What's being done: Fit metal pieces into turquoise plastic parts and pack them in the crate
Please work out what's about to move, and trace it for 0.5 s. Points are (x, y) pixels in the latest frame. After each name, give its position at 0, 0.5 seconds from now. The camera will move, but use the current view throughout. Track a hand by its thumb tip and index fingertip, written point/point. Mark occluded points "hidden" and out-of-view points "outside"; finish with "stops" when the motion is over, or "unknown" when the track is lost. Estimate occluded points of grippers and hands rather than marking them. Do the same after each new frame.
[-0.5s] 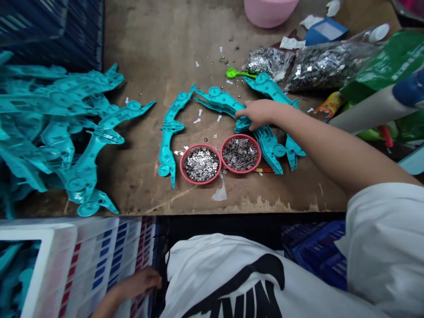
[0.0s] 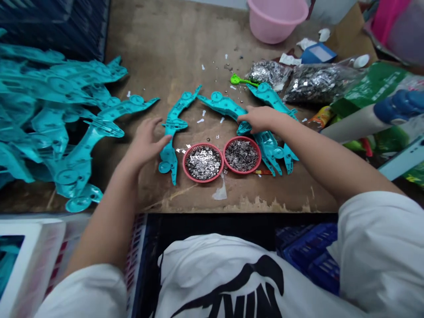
stack of turquoise plastic parts: (245, 121) (240, 108)
left hand: (173, 135)/(162, 122) (175, 130)/(161, 111)
right hand: (249, 134)/(237, 123) (241, 126)/(234, 114)

